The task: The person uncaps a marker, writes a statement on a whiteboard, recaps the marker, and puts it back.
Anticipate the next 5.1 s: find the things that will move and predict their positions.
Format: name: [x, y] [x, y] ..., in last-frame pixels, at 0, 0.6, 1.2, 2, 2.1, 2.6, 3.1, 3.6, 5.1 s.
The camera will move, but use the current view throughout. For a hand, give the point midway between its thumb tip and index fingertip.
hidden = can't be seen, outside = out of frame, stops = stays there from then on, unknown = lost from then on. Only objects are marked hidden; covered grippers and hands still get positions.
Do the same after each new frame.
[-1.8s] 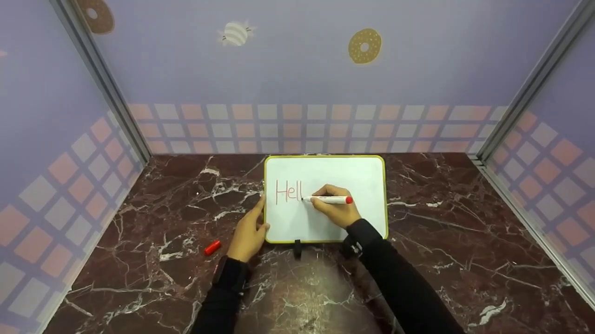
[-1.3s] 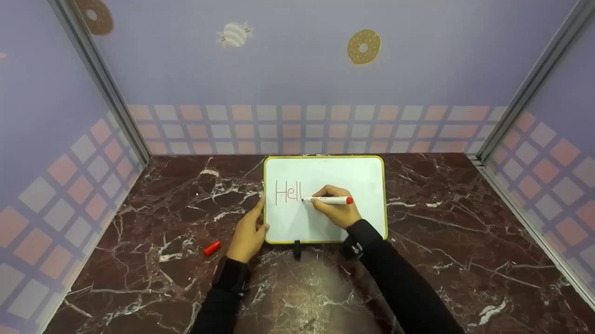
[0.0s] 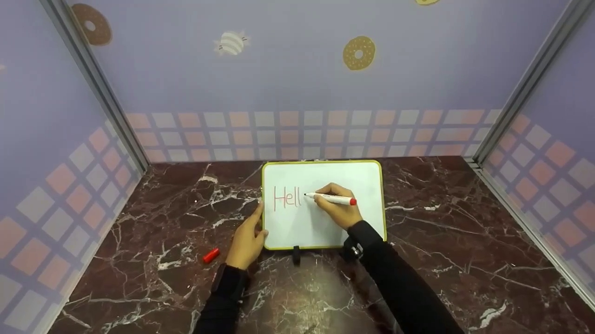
white marker with red end: [331, 199] [329, 196] [326, 199] [331, 203] [332, 202] [333, 199] [331, 196] [329, 195] [346, 197]
right hand: [313, 194] [311, 191] [308, 195] [313, 199] [313, 199] [315, 195] [313, 191] [310, 191] [327, 191]

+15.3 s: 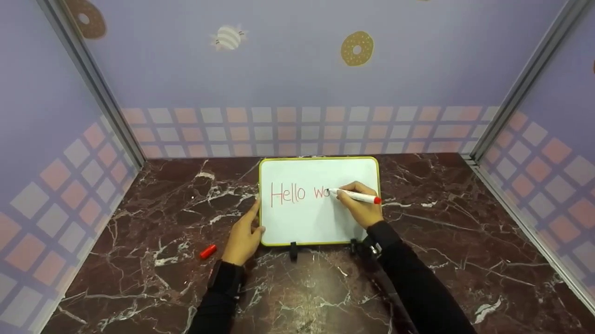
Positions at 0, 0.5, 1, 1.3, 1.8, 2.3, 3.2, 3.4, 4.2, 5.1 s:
right hand: [336, 189] [335, 189] [341, 188] [339, 188] [339, 188] [340, 191] [341, 195] [340, 194] [342, 189] [348, 185]

